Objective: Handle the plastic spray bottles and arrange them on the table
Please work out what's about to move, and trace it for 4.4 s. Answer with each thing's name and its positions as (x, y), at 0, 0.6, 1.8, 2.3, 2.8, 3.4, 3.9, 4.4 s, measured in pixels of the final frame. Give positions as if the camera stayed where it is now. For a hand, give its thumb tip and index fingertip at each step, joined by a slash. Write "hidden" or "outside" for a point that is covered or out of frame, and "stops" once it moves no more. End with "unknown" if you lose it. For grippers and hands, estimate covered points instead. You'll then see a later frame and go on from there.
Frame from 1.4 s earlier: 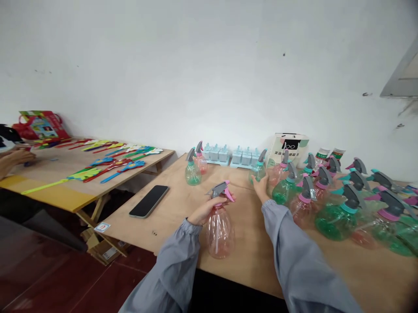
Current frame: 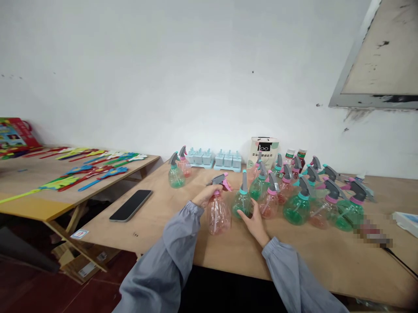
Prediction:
pink spray bottle: (219, 210) (216, 209) (156, 196) (158, 190) (162, 183) stops
left hand: (222, 192)/(226, 189) (220, 191)/(222, 190) (163, 176)/(161, 175) (163, 193)/(154, 186) (168, 189)/(156, 180) (168, 189)/(156, 181) (169, 188)/(157, 179) (169, 187)/(151, 180)

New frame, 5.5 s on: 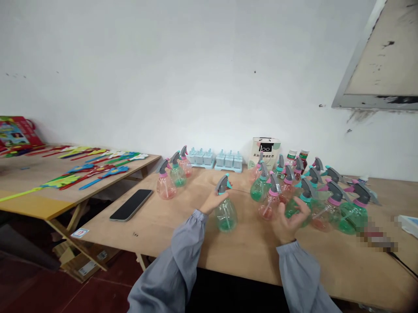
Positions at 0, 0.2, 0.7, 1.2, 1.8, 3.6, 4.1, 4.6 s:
green spray bottle: (225, 211) (224, 216) (224, 219) (222, 218) (221, 216) (143, 211) (146, 204) (149, 197)
pink spray bottle: (268, 204) (268, 204) (266, 202) (263, 206) (262, 205) stops
left hand: (231, 194)/(232, 184) (228, 197)/(233, 188) (231, 198)/(237, 192) (227, 197)/(233, 194) (226, 194)/(232, 191) (153, 201)/(141, 196) unknown
right hand: (277, 203)/(287, 196) (279, 198)/(296, 193) (261, 202)/(271, 194) (259, 203)/(268, 195) (258, 203)/(267, 195) (258, 204)/(266, 196) stops

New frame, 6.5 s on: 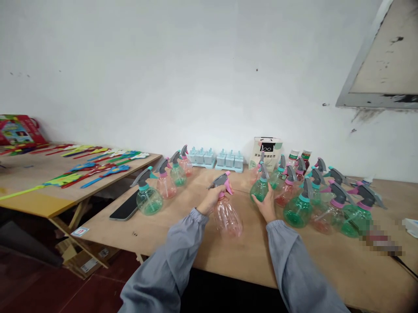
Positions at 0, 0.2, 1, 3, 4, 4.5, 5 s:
pink spray bottle: (227, 212) (227, 213) hidden hidden (203, 160) stops
green spray bottle: (261, 187) (260, 187) (259, 189) (252, 195) (230, 200) (230, 199) hidden
pink spray bottle: (257, 170) (257, 170) (257, 170) (257, 170) (259, 170) (259, 180) (263, 192)
right hand: (253, 194)/(268, 182) (253, 194)/(268, 182) (252, 196)/(266, 184) (246, 204)/(258, 192) (251, 170)/(264, 166) (251, 182)/(262, 176) (255, 195)/(267, 186)

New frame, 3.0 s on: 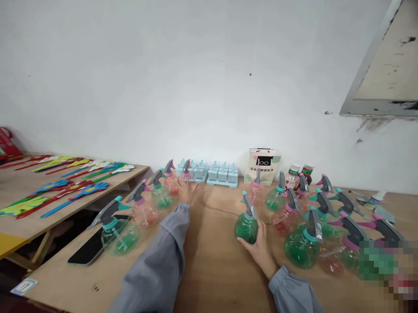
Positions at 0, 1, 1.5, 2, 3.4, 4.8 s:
green spray bottle: (247, 224) (214, 249) (214, 252) hidden (212, 240) (175, 199)
pink spray bottle: (255, 190) (255, 189) (255, 202) (260, 218) stops
right hand: (240, 235)/(254, 218) (246, 190)/(262, 184) (246, 205)/(259, 197) (250, 224)/(265, 212) stops

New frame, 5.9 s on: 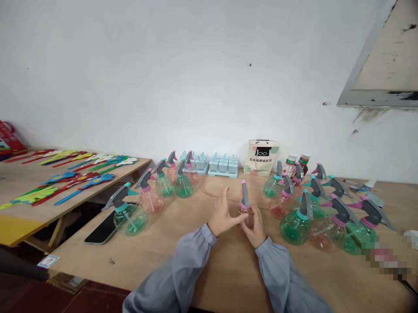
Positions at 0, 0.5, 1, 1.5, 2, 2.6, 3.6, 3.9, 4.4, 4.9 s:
pink spray bottle: (244, 211) (221, 229) (219, 231) (221, 234) (223, 226) (214, 222) (170, 214) (166, 204) (170, 198) (170, 198)
green spray bottle: (296, 223) (296, 223) (280, 222) (269, 221) (269, 221) (269, 221) (268, 221) (268, 221) (264, 221) (239, 231)
left hand: (244, 213)/(229, 186) (226, 201)/(229, 196) (222, 204)/(232, 195) (226, 205)/(235, 197) (225, 200)/(233, 193) (216, 196)/(219, 194) (180, 207)/(169, 199) (180, 204)/(165, 195) unknown
right hand: (242, 218)/(247, 204) (300, 214)/(325, 208) (277, 216)/(288, 208) (265, 220)/(273, 210) (264, 220)/(272, 210) (264, 220)/(273, 210) (264, 220)/(273, 209) (264, 220)/(273, 209) (263, 222)/(270, 209) (237, 236)/(243, 216)

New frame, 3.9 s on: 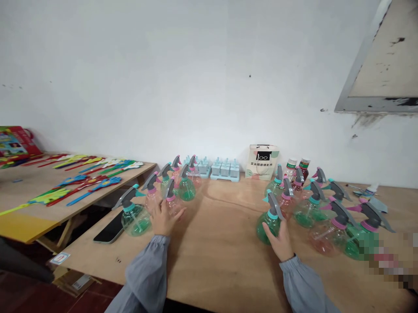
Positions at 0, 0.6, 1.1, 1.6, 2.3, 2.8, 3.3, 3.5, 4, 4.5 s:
green spray bottle: (269, 223) (265, 224) (240, 233) (223, 234) (228, 232) (229, 233) (229, 234) (230, 232) (227, 233) (169, 230)
pink spray bottle: (285, 202) (285, 202) (285, 202) (285, 202) (272, 207) (269, 210) stops
right hand: (265, 222)/(273, 211) (264, 225)/(271, 211) (238, 238)/(244, 218) unknown

